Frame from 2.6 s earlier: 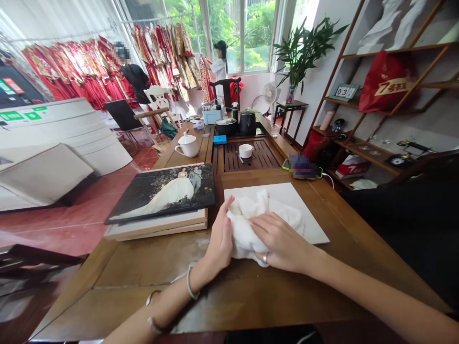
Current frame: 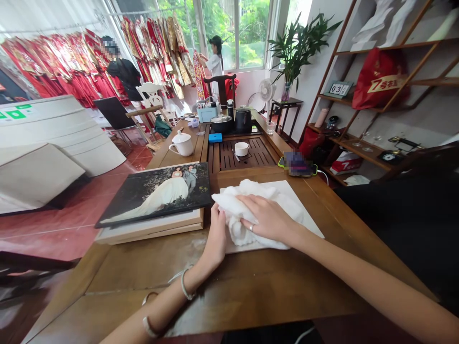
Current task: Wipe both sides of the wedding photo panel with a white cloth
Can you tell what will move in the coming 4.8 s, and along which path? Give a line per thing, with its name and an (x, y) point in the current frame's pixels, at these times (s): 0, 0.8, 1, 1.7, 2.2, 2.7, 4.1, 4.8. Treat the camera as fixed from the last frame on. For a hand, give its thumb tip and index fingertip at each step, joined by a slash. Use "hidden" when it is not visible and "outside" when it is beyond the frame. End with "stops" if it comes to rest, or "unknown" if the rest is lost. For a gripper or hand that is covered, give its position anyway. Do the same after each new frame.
white cloth: (254, 213) (254, 226) (265, 245) (292, 201) (249, 195) (250, 223) (242, 193) (303, 217)
right hand: (243, 219)/(235, 200) (243, 233)/(235, 217) (262, 253)/(247, 232) (277, 191)/(278, 182) (237, 196)/(234, 185) (242, 231)/(237, 221) (232, 195)/(224, 184) (295, 213)/(284, 198)

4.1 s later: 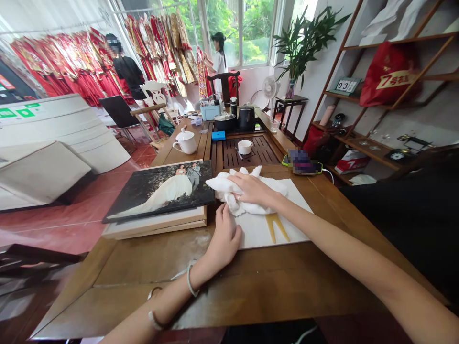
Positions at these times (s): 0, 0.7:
white cloth: (246, 191) (308, 216)
left hand: (238, 226)/(234, 201) (240, 227)/(239, 209)
right hand: (235, 193)/(228, 181) (299, 211)/(289, 196)

